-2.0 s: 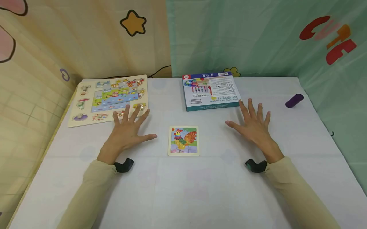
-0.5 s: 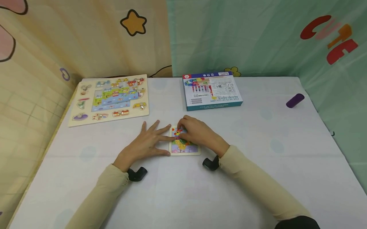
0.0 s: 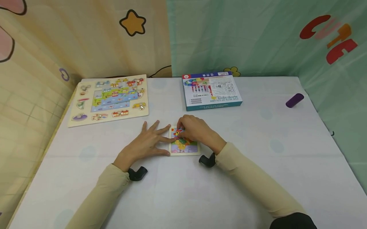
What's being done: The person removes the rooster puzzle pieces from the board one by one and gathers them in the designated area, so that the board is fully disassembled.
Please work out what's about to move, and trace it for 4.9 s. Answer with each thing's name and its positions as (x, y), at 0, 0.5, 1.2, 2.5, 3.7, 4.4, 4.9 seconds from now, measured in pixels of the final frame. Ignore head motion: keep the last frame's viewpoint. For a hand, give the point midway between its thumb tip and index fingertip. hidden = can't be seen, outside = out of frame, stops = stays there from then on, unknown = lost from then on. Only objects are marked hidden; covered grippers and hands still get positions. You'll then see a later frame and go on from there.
puzzle piece with rooster face and sun: (176, 132) (176, 132) (176, 132) (193, 129) (208, 129) stops
right hand: (177, 133) (177, 133) (176, 131) (195, 127) (209, 126) (208, 126) (188, 131)

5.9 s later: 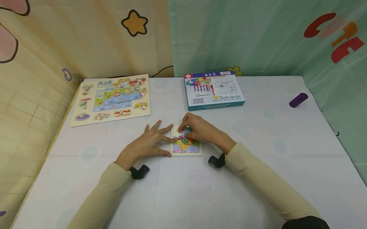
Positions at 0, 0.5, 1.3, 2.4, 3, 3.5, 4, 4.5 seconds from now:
blue puzzle piece with red comb: (185, 131) (185, 131) (193, 130) (221, 129) (221, 129) (221, 130) hidden hidden
right hand: (180, 135) (181, 132) (194, 128) (223, 127) (223, 128) (222, 125) (196, 132) (191, 131)

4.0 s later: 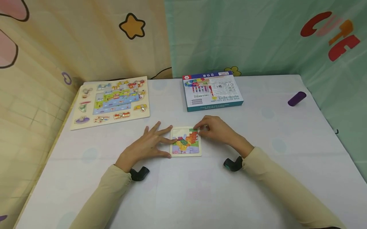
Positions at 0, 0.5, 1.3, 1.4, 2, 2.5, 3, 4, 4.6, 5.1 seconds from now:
green puzzle piece with tail tip: (193, 132) (193, 132) (194, 132) (194, 132) (193, 132) (193, 133) (190, 133) (223, 128) (234, 129) (234, 129)
right hand: (195, 132) (190, 132) (191, 135) (191, 134) (191, 135) (191, 134) (190, 133) (227, 129) (238, 130) (238, 131)

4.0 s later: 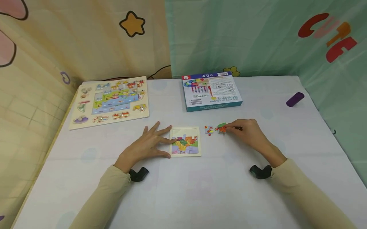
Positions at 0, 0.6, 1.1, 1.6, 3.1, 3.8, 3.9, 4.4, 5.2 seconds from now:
green puzzle piece with tail tip: (222, 128) (233, 129) stops
left hand: (171, 151) (171, 151) (171, 151) (171, 151) (171, 144) (175, 140) stops
right hand: (226, 129) (237, 130) (237, 131) (231, 133) (189, 141) (180, 142) (179, 143) (177, 142) (178, 139)

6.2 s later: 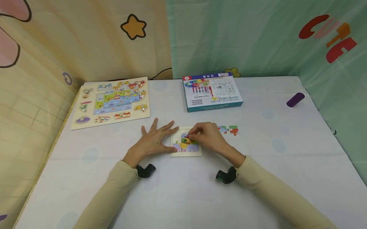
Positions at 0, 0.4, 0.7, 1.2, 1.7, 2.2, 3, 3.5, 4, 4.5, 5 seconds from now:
puzzle piece with rooster breast: (186, 140) (203, 140) (210, 140) (211, 140) (211, 140) (211, 140) hidden hidden hidden hidden hidden
puzzle piece with rooster body: (185, 140) (185, 140) (185, 140) (185, 140) (185, 140) (185, 140) (185, 140) (185, 140) (185, 139) (185, 139) (192, 138)
right hand: (188, 137) (206, 137) (213, 137) (213, 138) (212, 139) (212, 137) (190, 138) (186, 139) (186, 139) (186, 138) (193, 136)

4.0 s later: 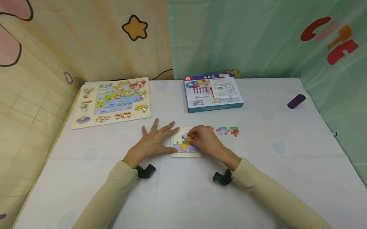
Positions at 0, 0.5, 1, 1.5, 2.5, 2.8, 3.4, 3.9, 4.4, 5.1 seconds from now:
puzzle piece with rooster body: (185, 140) (186, 140) (193, 139) (212, 141) (224, 141) (224, 141) (224, 141) hidden hidden hidden
right hand: (187, 140) (186, 138) (194, 137) (213, 138) (226, 139) (226, 139) (225, 138) (205, 139) (194, 142) (195, 142)

